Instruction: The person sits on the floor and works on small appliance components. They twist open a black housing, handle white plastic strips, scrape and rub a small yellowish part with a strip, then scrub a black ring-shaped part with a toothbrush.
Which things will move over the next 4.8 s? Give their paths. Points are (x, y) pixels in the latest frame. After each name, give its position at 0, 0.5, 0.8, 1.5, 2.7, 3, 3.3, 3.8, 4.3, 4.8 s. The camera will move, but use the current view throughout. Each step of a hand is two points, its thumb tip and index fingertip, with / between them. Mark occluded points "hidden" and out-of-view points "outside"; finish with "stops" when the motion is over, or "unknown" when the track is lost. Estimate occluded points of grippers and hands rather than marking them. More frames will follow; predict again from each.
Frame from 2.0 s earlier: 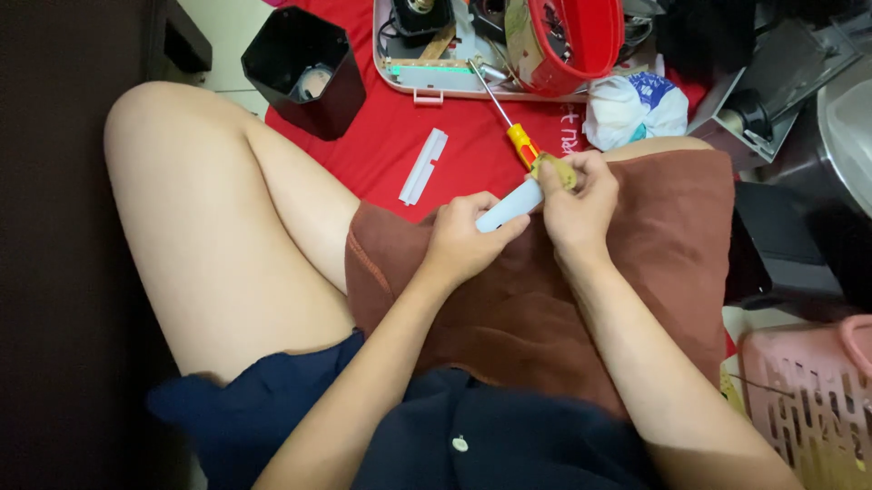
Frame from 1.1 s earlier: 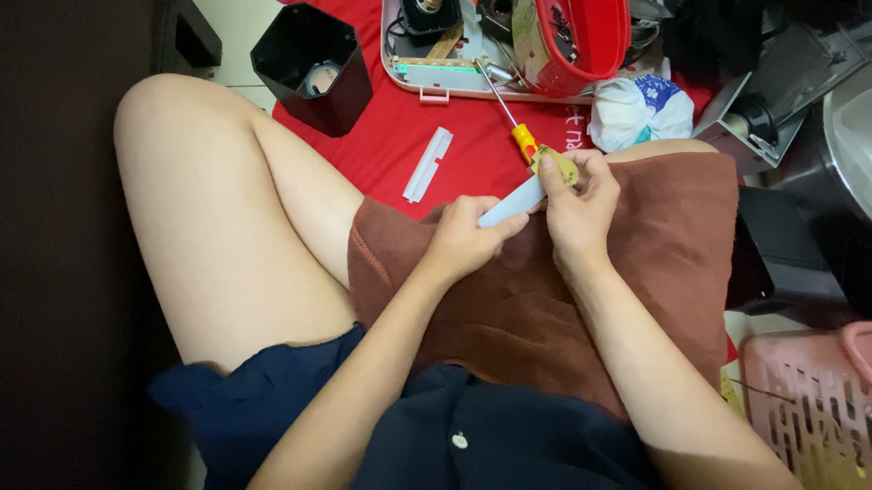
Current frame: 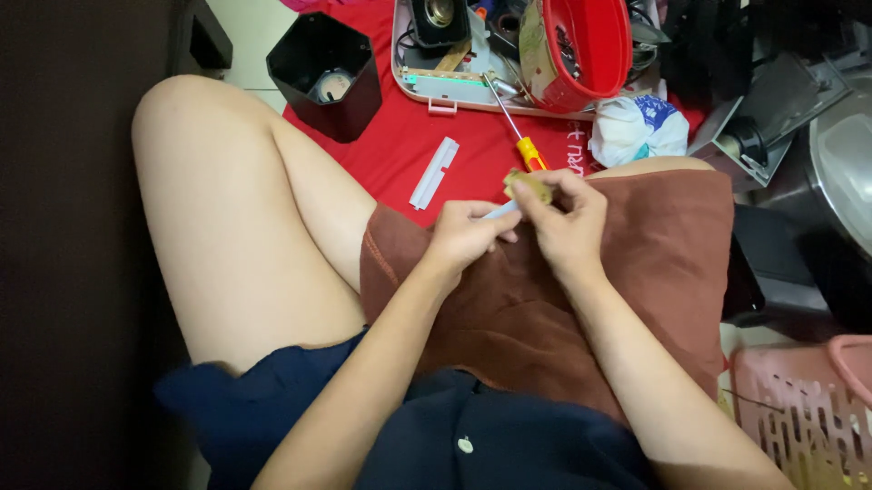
white plastic strip: (503, 210) (497, 192) (481, 192) (494, 191) (495, 220) (498, 218) (498, 214) (501, 210) (492, 204) (502, 207)
small yellow-backed sandpaper piece: (529, 188) (554, 178) (521, 203) (501, 203) (520, 192) (529, 190) (528, 187) (531, 186) (515, 199) (536, 191)
left hand: (515, 216)/(513, 218) (493, 184)/(487, 191) (476, 173)/(491, 182) (477, 184)/(496, 212) (484, 188)/(503, 230) (489, 188)/(506, 232) (485, 186)/(507, 228) (490, 191)/(506, 228) (481, 190)/(496, 220) (498, 190)/(502, 225)
right hand: (514, 183)/(526, 179) (546, 164)/(550, 172) (512, 199)/(521, 195) (487, 200)/(504, 195) (505, 190)/(509, 172) (515, 181)/(515, 171) (518, 177)/(521, 173) (517, 176)/(519, 172) (502, 196)/(509, 192) (528, 184)/(533, 184)

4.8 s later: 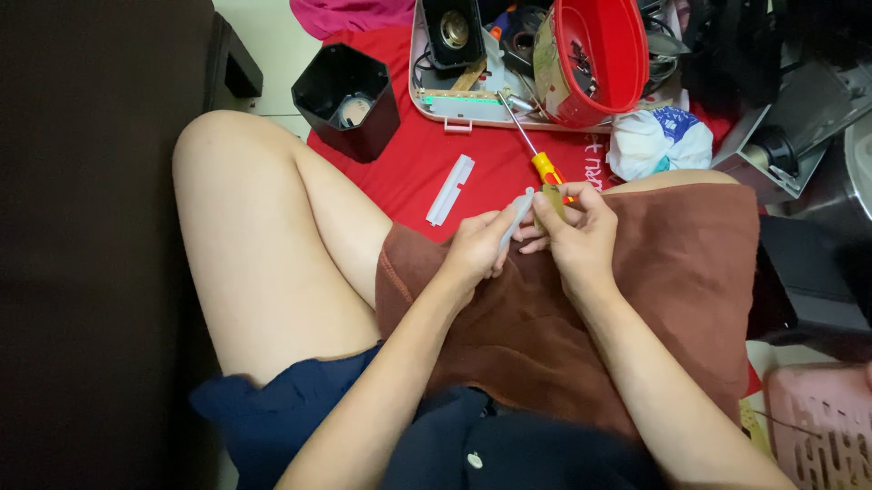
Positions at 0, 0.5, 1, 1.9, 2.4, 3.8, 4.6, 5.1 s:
white plastic strip: (518, 216) (503, 210) (518, 219) (506, 214) (509, 227) (502, 202) (466, 78) (459, 100)
notched white plastic strip: (450, 189) (450, 189) (450, 189) (450, 189) (450, 189) (450, 189) (450, 189) (485, 165)
small yellow-backed sandpaper piece: (552, 200) (547, 209) (565, 203) (528, 203) (533, 217) (526, 215) (547, 209) (540, 204)
left hand: (513, 200)/(518, 235) (494, 201)/(508, 229) (513, 210)/(519, 240) (504, 199)/(507, 216) (503, 202)/(515, 222) (473, 187)/(501, 220) (490, 100)/(458, 95) (453, 191)/(443, 169)
right hand: (542, 193)/(549, 193) (530, 199)/(534, 207) (539, 191)/(552, 197) (523, 204)/(526, 207) (515, 205)/(517, 223) (516, 199)/(524, 223) (544, 201)/(544, 224) (537, 200)/(539, 217)

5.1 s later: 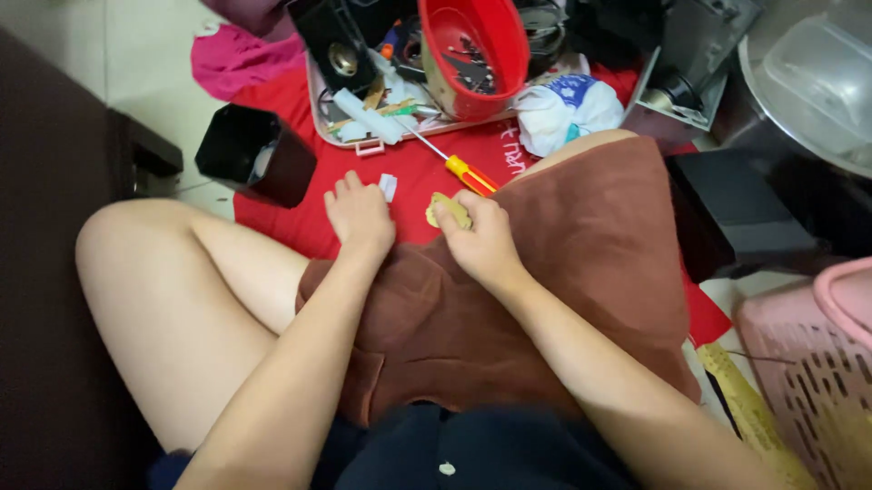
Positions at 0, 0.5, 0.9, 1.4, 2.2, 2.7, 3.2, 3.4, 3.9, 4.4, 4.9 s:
notched white plastic strip: (387, 189) (390, 79) (397, 51) (410, 95) stops
small yellow-backed sandpaper piece: (448, 211) (450, 222) (451, 231) (459, 234) (462, 241) (469, 227) (369, 192) stops
black octagonal plastic ring: hidden hidden hidden hidden (409, 30) outside (325, 216) (329, 229) (339, 234) stops
left hand: (383, 217)/(368, 198) (371, 117)/(360, 118) (373, 84)/(373, 80) (390, 54)/(385, 48) (408, 40)/(379, 38) outside/(309, 9) (336, 245)/(320, 229) (341, 255)/(327, 236) (345, 256)/(332, 244) stops
right hand: (438, 210)/(446, 224) (445, 217)/(451, 230) (452, 221)/(455, 235) (469, 219)/(471, 233) (466, 228)/(472, 243) (471, 231)/(473, 238) (417, 178)/(418, 179) (410, 171)/(422, 182) (456, 231)/(468, 187) (486, 227)/(480, 196) (492, 220)/(493, 188)

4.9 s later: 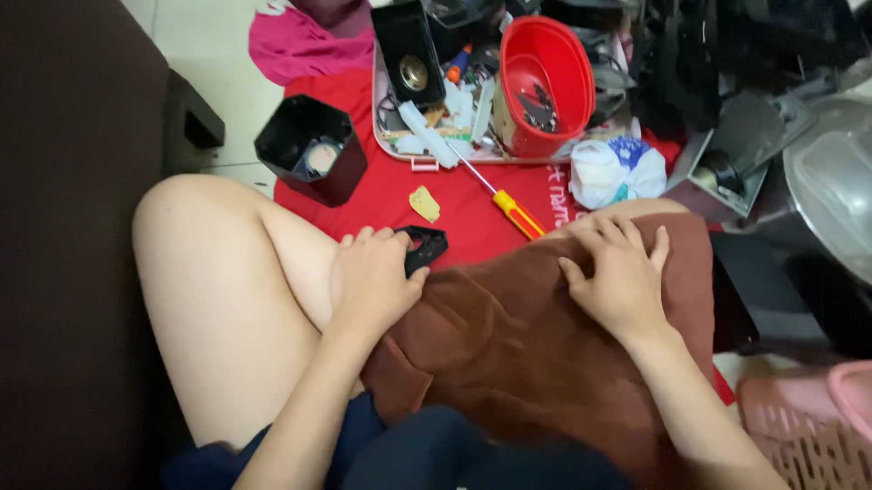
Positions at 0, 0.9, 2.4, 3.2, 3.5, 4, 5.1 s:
black octagonal plastic ring: (418, 248) (421, 247) (422, 248) (423, 238) (437, 234) stops
red plastic tub of screws: (542, 86) (639, 121) (677, 151) (538, 80) stops
white and blue plastic bag: (616, 171) (616, 171) (616, 171) (622, 172) (602, 197) (734, 153) (602, 142)
left hand: (421, 273)/(407, 255) (426, 269)/(408, 255) (428, 275)/(413, 257) (422, 281)/(408, 256) (444, 277)/(437, 242) (440, 268)/(439, 248) (444, 274)/(435, 251)
right hand: (562, 264)/(566, 233) (654, 198)/(654, 186) (692, 231)/(699, 218) (587, 199)/(599, 176) (611, 200)/(611, 177) (757, 156)/(792, 162) (623, 193)/(630, 185)

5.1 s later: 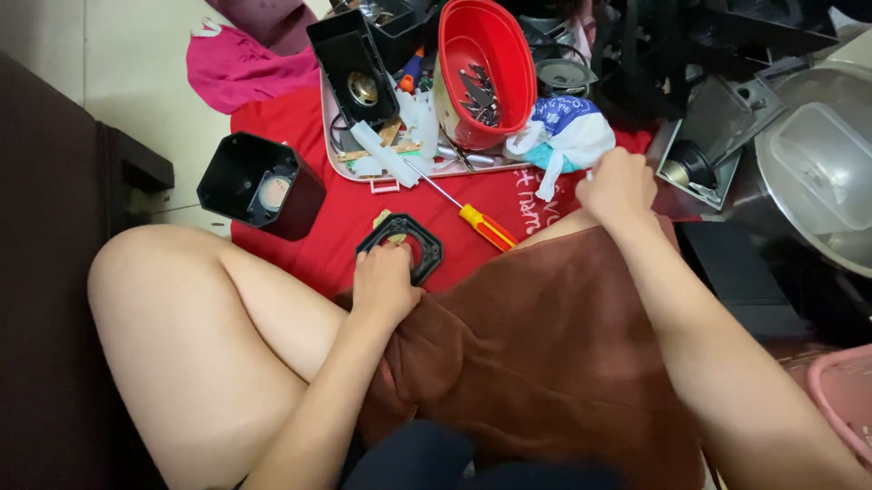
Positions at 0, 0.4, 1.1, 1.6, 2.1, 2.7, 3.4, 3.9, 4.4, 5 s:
black octagonal plastic ring: (402, 249) (405, 251) (404, 250) (409, 249) (409, 252) (408, 257) (410, 254) (419, 248) (429, 251) (419, 276)
white and blue plastic bag: (563, 136) (563, 136) (563, 136) (578, 154) (563, 192) (558, 207) (563, 204) (562, 209) stops
white and teal toothbrush: hidden hidden (600, 92) (609, 112) (625, 135) (563, 178) (555, 172) (514, 213) (623, 208) (815, 220)
left hand: (416, 295)/(404, 271) (419, 295)/(405, 269) (418, 292)/(406, 270) (413, 292)/(407, 271) (413, 302)/(407, 281) (415, 306)/(409, 287) (415, 300)/(407, 287) (427, 301)/(418, 289) (443, 301)/(438, 285) (709, 294)/(694, 270)
right hand: (590, 185)/(596, 175) (591, 199)/(605, 182) (593, 133)/(603, 119) (616, 154)/(615, 144) (635, 172)/(647, 160) (584, 189)/(566, 176) (579, 196)/(579, 192) (524, 253)/(519, 245) (622, 246)/(609, 230) (809, 264)/(804, 246)

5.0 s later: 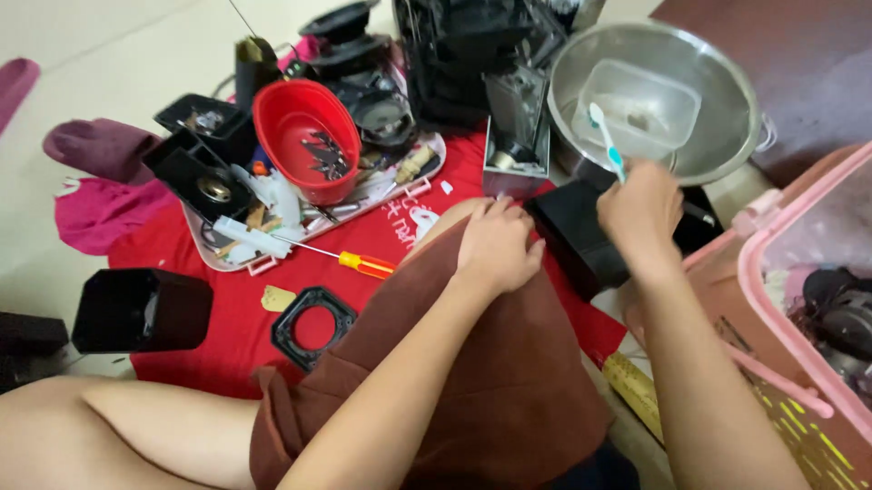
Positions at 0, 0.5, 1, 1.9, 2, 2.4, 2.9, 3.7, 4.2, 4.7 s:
small yellow-backed sandpaper piece: (278, 298) (278, 298) (278, 298) (278, 298) (278, 298) (278, 298) (278, 298) (278, 298) (169, 298) (214, 291)
white and teal toothbrush: (610, 146) (606, 135) (624, 107) (379, 203) (298, 258) (289, 322) (286, 335) (295, 336) (290, 337) (297, 305)
left hand: (540, 244)/(528, 227) (538, 233)/(528, 224) (536, 236)/(526, 226) (255, 313)/(243, 311) (221, 355)/(208, 358) (233, 381)/(226, 371) (225, 391)/(230, 378) (223, 297)/(212, 295) (177, 299)/(170, 299) (221, 327)/(234, 311)
right hand: (621, 185)/(617, 170) (630, 147)/(617, 135) (649, 139)/(636, 113) (402, 244)/(394, 212) (332, 273)/(322, 258) (316, 319)/(310, 310) (310, 333)/(302, 324) (324, 331)/(314, 320) (321, 333)/(316, 323) (319, 284)/(323, 268)

